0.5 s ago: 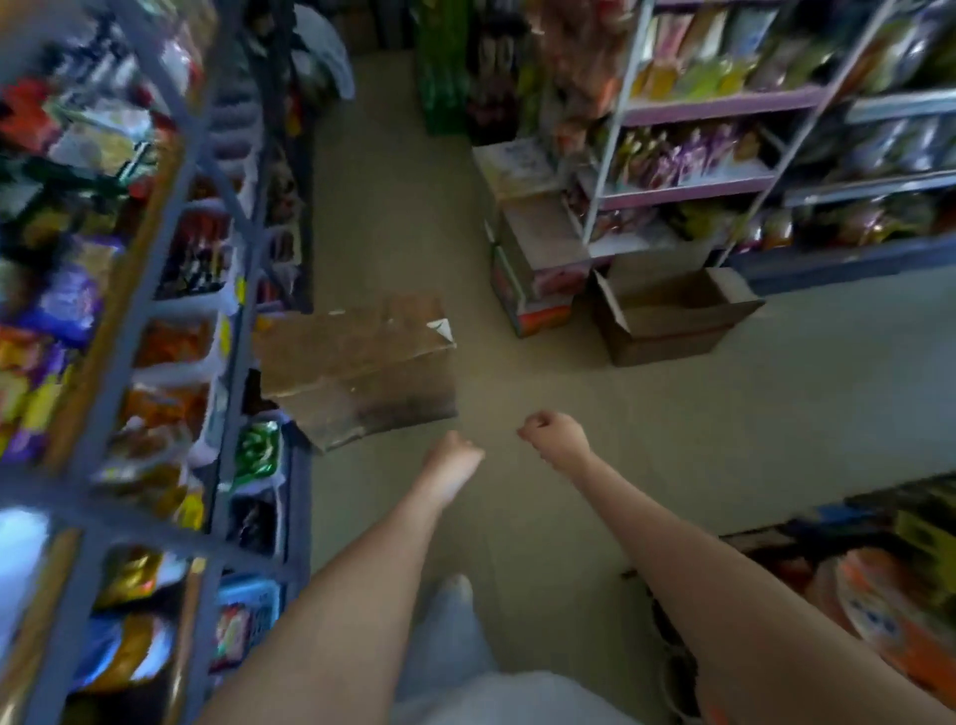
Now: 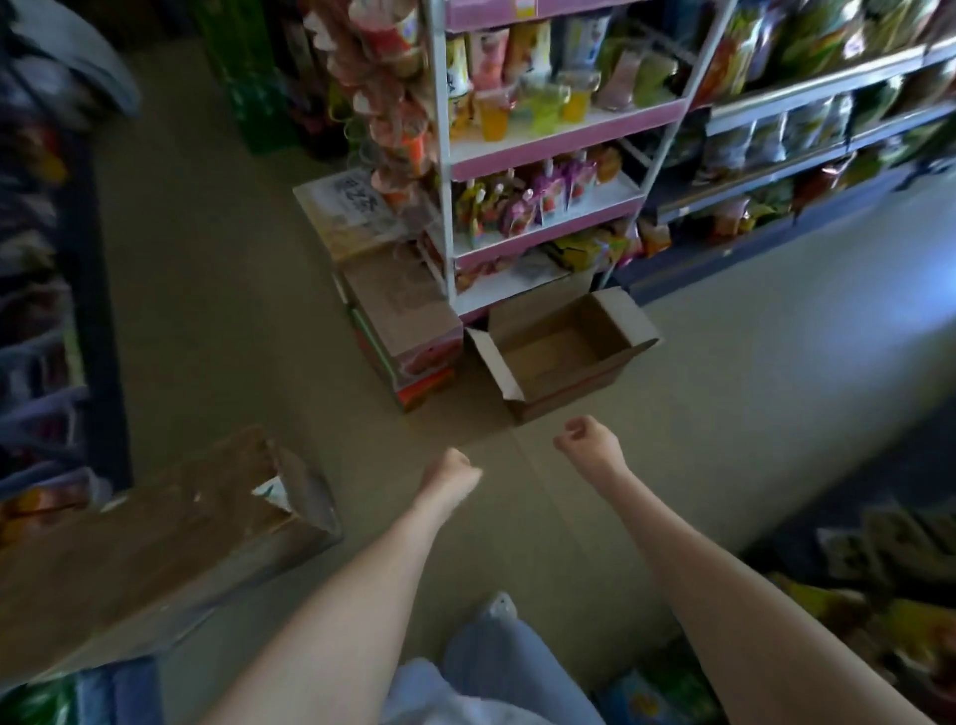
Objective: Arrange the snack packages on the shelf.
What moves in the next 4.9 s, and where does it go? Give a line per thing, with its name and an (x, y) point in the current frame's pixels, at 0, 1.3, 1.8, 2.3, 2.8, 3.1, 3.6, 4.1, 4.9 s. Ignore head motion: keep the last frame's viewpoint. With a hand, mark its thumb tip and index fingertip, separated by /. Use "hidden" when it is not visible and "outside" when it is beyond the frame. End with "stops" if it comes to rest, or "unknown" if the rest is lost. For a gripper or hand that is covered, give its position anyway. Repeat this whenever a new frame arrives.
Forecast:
open cardboard box with red print: (560, 351) (560, 351) (557, 356) (556, 392) (465, 503) (411, 617) outside outside outside
left hand: (476, 469)/(472, 465) (563, 386)/(548, 371) (583, 400)/(572, 391) (593, 400)/(591, 409) (541, 516)/(515, 510) (456, 673)/(437, 663) outside outside outside
right hand: (557, 440)/(566, 428) (596, 384)/(567, 365) (622, 376)/(588, 374) (602, 371)/(575, 377) (521, 377)/(494, 384) (401, 460)/(370, 472) (273, 722)/outside outside outside

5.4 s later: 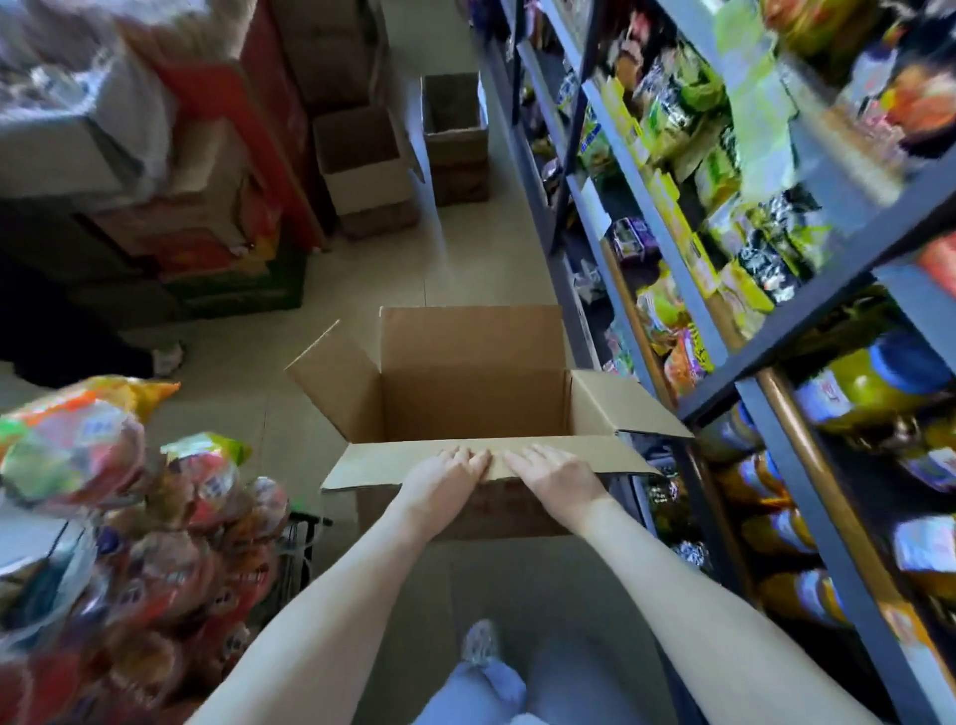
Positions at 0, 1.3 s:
open cardboard box with red print: (478, 419) (388, 41)
left hand: (468, 462)/(489, 428) (371, 101)/(380, 83)
right hand: (550, 499)/(518, 465) (417, 80)/(403, 72)

